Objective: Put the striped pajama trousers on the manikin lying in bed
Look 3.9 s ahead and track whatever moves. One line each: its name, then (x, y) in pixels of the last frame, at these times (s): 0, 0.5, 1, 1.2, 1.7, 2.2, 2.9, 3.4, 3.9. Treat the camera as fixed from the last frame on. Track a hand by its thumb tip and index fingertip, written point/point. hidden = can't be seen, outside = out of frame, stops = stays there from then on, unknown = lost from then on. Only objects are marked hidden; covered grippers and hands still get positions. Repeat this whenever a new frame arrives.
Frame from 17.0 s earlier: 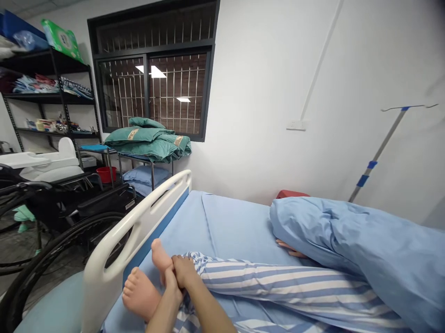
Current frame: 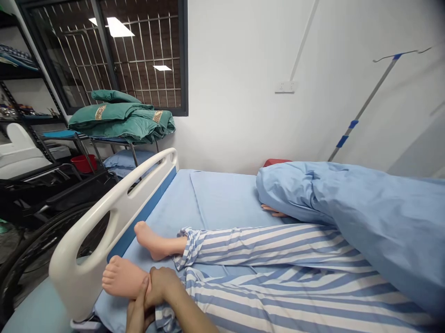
right hand: (147, 304)/(152, 279) (152, 286)/(153, 277) (149, 316)/(153, 278) (150, 306)/(153, 277) (151, 301)/(154, 278) (154, 294)/(151, 283) (153, 298)/(155, 275) (153, 294)/(155, 276) (151, 303)/(152, 284)

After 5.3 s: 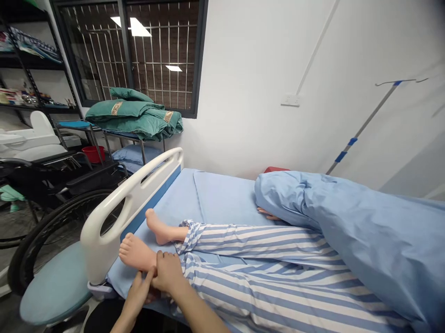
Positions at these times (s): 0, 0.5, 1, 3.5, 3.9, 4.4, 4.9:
left hand: (155, 268)/(153, 272) (152, 217)/(152, 210) (159, 211)/(158, 215) unknown
right hand: (152, 276)/(158, 260) (165, 247)/(167, 228) (165, 242)/(170, 227) stops

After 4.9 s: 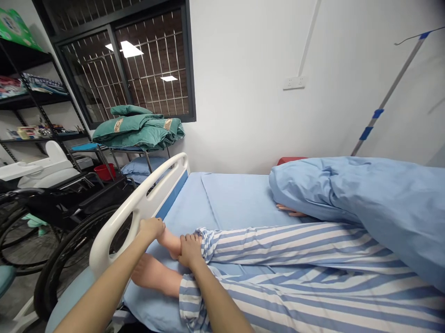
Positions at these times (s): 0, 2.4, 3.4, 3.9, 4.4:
left hand: (162, 223)/(158, 225) (163, 224)/(164, 222) (146, 248)/(149, 248) (153, 244)/(150, 248) (154, 237)/(150, 242)
right hand: (181, 258)/(182, 242) (182, 256)/(181, 235) (176, 257)/(175, 242) (169, 296)/(172, 271) (169, 292)/(172, 270)

